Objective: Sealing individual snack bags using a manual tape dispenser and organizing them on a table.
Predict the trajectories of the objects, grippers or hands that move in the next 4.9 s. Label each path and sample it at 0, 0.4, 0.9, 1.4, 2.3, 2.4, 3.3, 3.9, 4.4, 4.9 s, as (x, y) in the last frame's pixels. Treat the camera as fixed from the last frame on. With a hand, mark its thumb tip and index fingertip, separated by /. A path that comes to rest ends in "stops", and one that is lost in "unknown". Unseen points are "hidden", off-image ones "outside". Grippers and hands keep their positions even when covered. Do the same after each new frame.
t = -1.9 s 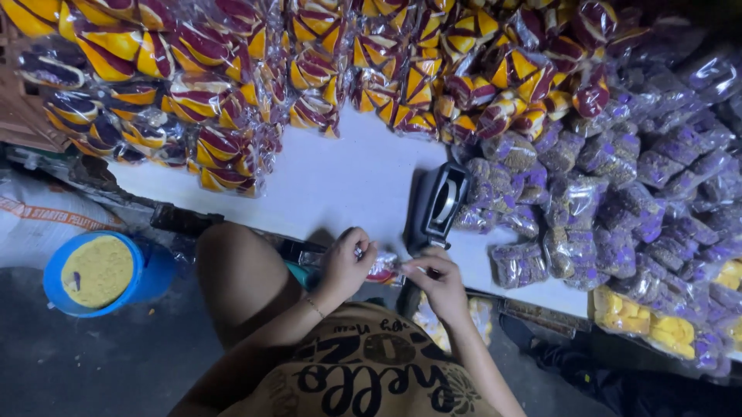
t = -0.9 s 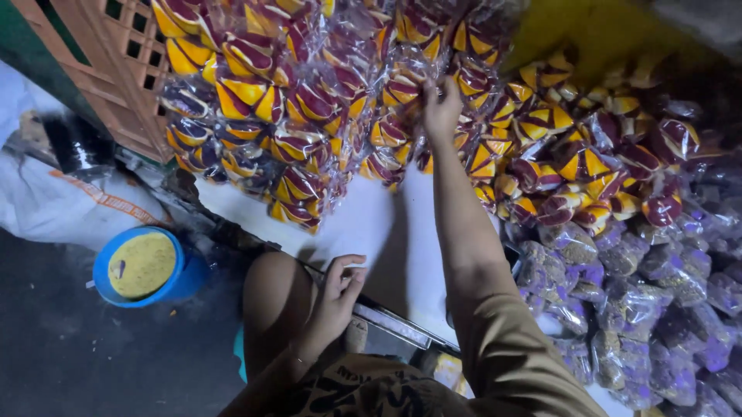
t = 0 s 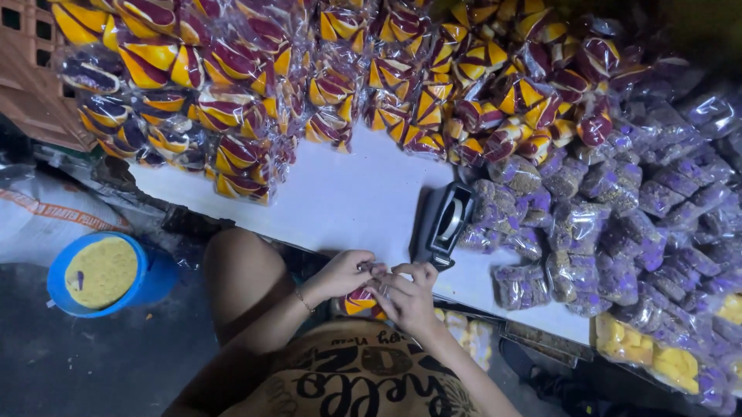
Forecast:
bagged maroon and yellow pastry: (362, 298) (375, 309) (369, 310) (393, 309) (390, 283) (370, 273) hidden hidden hidden hidden
bagged maroon and yellow pastry: hidden hidden hidden hidden hidden hidden (353, 221) (357, 290) (367, 297) (382, 307)
left hand: (378, 271)/(371, 275) (388, 297)/(380, 299) (380, 304)/(373, 286) (390, 295)/(380, 287) (392, 264)/(387, 266) (358, 241)/(350, 237) (334, 218)/(329, 205) (367, 253)/(374, 263) (373, 280)/(377, 275) (382, 293)/(366, 298)
right hand: (369, 290)/(380, 294) (393, 275)/(386, 259) (380, 302)/(379, 294) (410, 286)/(417, 282) (398, 257)/(404, 245) (358, 293)/(364, 255) (386, 191)/(383, 198) (365, 281)/(364, 277) (376, 283)/(384, 276) (389, 291)/(394, 306)

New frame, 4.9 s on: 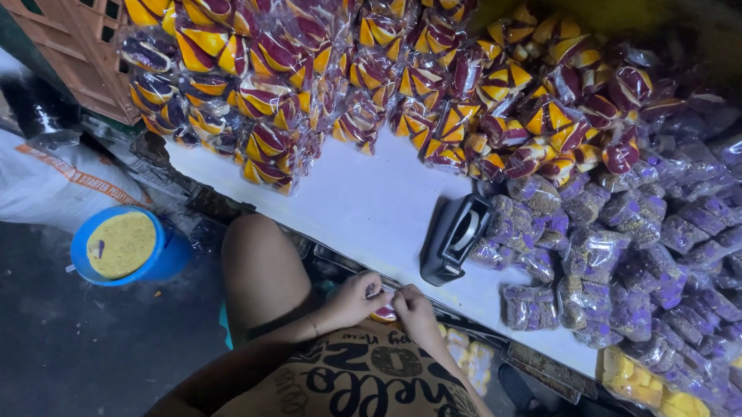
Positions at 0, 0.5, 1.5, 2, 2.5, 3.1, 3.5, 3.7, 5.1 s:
bagged maroon and yellow pastry: (358, 124) (358, 124) (358, 124) (358, 177) (367, 281) (373, 300) (380, 307) (392, 308) (417, 229)
left hand: (388, 294)/(372, 297) (394, 278)/(385, 272) (348, 228)/(340, 212) (353, 192)/(322, 165) (385, 254)/(376, 258) (383, 289)/(385, 279) (381, 297)/(373, 296) (388, 294)/(376, 295) (416, 227)/(410, 236)
right hand: (395, 294)/(398, 310) (440, 268)/(450, 281) (386, 119)/(403, 100) (387, 149)/(389, 151) (381, 281)/(379, 277) (385, 292)/(394, 274) (391, 292)/(395, 304) (411, 286)/(424, 298) (423, 215)/(441, 207)

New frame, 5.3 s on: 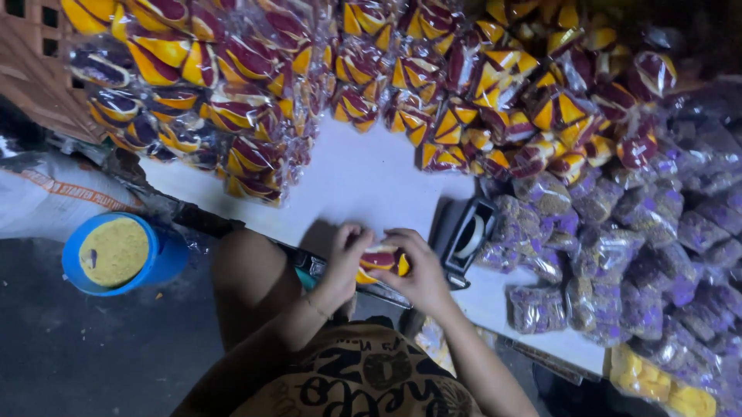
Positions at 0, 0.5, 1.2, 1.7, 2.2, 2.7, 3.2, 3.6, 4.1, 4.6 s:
bagged maroon and yellow pastry: hidden hidden (382, 282) (373, 322) (373, 334) (379, 327) (379, 329) (403, 326) (402, 314) (405, 309)
left hand: (373, 232)/(364, 233) (322, 248)/(325, 252) (383, 264)/(378, 249) (392, 281)/(382, 297) (390, 302)/(388, 303) (386, 324)/(384, 313) (385, 320)/(382, 315) (400, 313)/(393, 310) (397, 287)/(389, 287) (407, 294)/(404, 296)
right hand: (369, 274)/(382, 243) (431, 59)/(448, 58) (400, 255)/(407, 247) (398, 317)/(402, 321) (386, 329)/(385, 330) (403, 303)/(399, 292) (389, 319)/(391, 318) (422, 302)/(437, 316) (459, 302)/(461, 305) (415, 290)/(427, 286)

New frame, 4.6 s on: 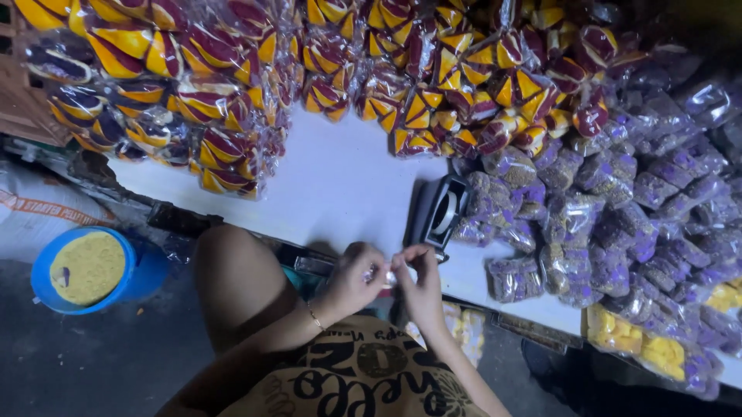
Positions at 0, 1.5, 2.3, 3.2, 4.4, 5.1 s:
bagged maroon and yellow pastry: (383, 102) (371, 242) (368, 299) (373, 304) (373, 277) hidden
left hand: (389, 267)/(386, 268) (366, 225)/(365, 217) (376, 289)/(374, 284) (376, 295)/(370, 297) (368, 257)/(358, 262) (303, 245)/(311, 236)
right hand: (396, 262)/(407, 258) (399, 201)/(398, 201) (389, 275)/(381, 264) (383, 290)/(382, 302) (373, 274)/(377, 261) (345, 30)/(346, 39)

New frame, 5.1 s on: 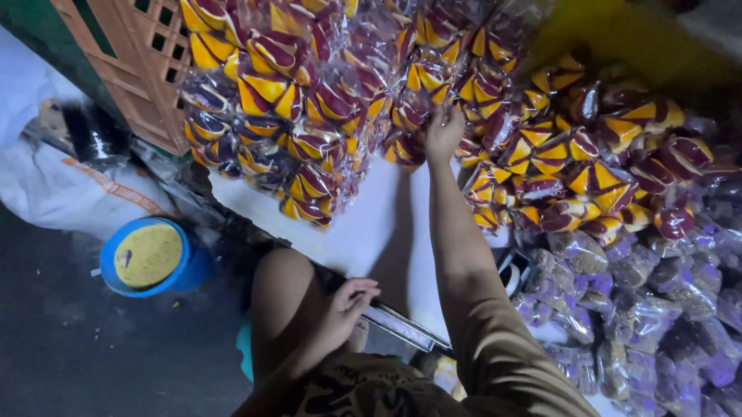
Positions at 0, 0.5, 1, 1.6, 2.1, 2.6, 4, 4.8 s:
bagged maroon and yellow pastry: hidden (416, 308) (413, 357) (415, 368) (436, 357) (440, 343) (500, 220) (500, 220)
bagged maroon and yellow pastry: (405, 148) (405, 148) (405, 148) (405, 148) (405, 148) (405, 148) (412, 315) (417, 357)
left hand: (369, 295)/(375, 286) (403, 285)/(404, 286) (427, 353)/(424, 345) (418, 366)/(416, 360) (436, 341)/(435, 328) (444, 326)/(441, 321) (408, 284)/(407, 286) (429, 350)/(431, 342)
right hand: (443, 104)/(441, 111) (422, 300)/(424, 298) (439, 348)/(430, 339) (427, 369)/(427, 370) (494, 319)/(494, 321) (452, 332)/(455, 326) (417, 305)/(418, 298) (438, 337)/(440, 336)

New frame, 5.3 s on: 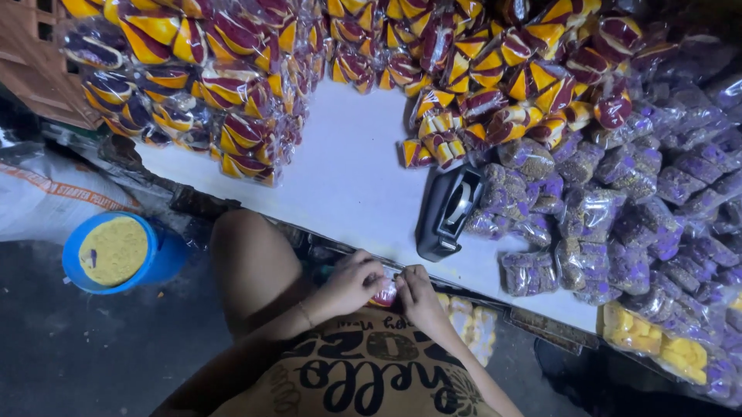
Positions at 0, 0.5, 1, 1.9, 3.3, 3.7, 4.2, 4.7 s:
bagged maroon and yellow pastry: (385, 288) (401, 282) (397, 263) hidden (456, 113) stops
bagged maroon and yellow pastry: hidden hidden hidden outside (376, 278) (385, 289) (395, 274) (408, 260)
left hand: (385, 282)/(381, 281) (397, 262)/(382, 267) (394, 241)/(378, 253) (305, 218)/(312, 221) (388, 267)/(386, 256) (391, 275)/(377, 280) (386, 252)/(384, 240) (410, 254)/(403, 262)
right hand: (398, 278)/(400, 288) (443, 230)/(448, 233) (403, 250)/(412, 232) outside (383, 269)/(388, 253) (396, 272)/(396, 281) (437, 241)/(447, 254) (413, 242)/(432, 217)

